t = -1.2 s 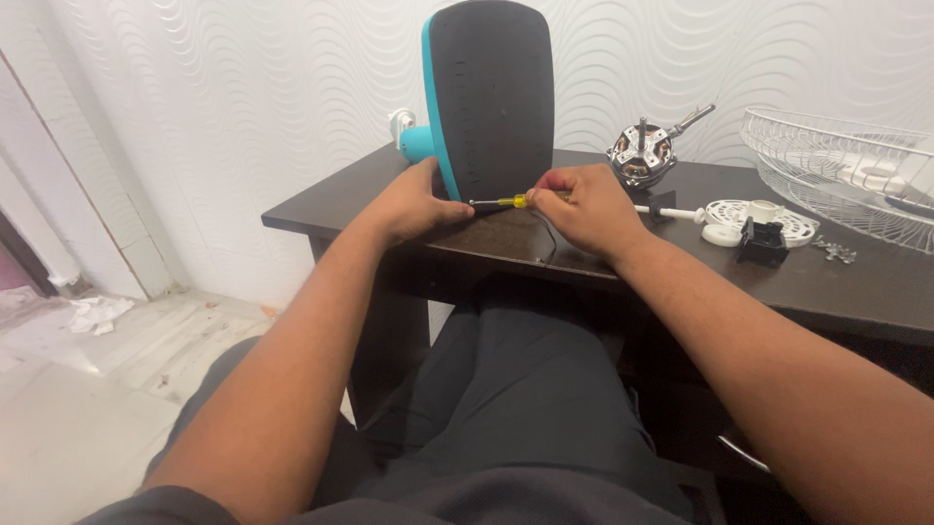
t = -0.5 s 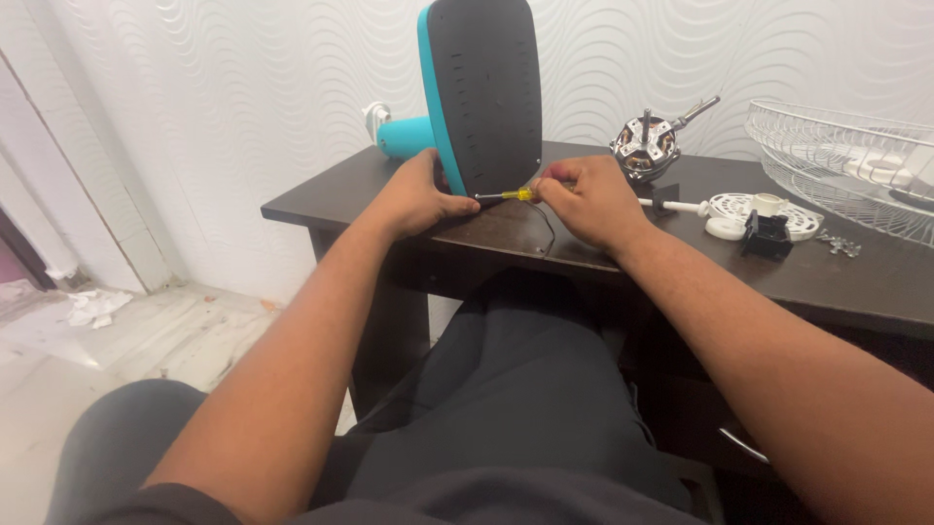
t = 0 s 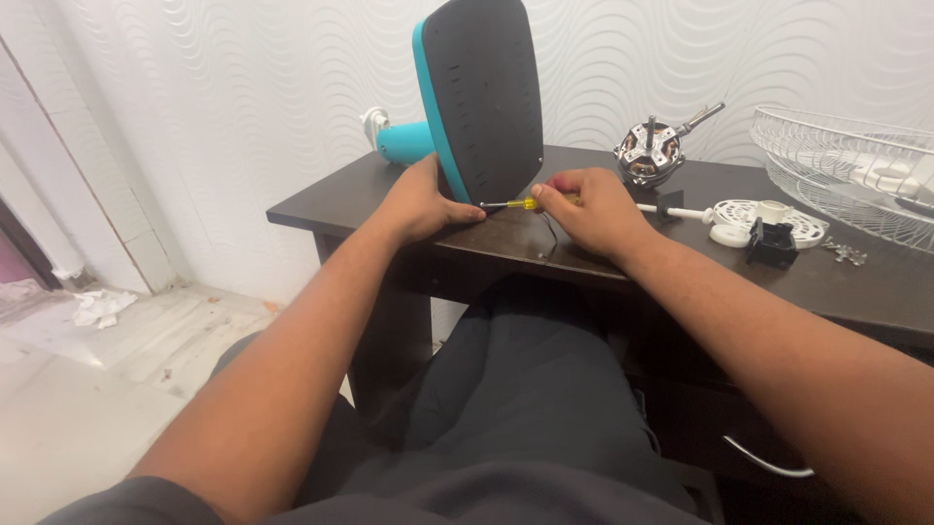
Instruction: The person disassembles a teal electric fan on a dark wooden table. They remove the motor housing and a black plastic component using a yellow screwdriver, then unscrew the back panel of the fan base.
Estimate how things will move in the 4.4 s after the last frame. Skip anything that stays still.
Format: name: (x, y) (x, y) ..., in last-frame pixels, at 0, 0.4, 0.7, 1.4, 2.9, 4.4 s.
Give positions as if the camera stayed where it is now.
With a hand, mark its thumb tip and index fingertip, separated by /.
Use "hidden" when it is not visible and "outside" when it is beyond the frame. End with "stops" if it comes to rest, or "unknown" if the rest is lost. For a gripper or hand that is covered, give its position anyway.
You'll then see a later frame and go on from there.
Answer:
right hand: (537, 190)/(540, 201) (525, 201)/(525, 194) (525, 209)/(518, 196) (515, 205)/(529, 200) (517, 196)/(522, 193) (527, 197)/(525, 199)

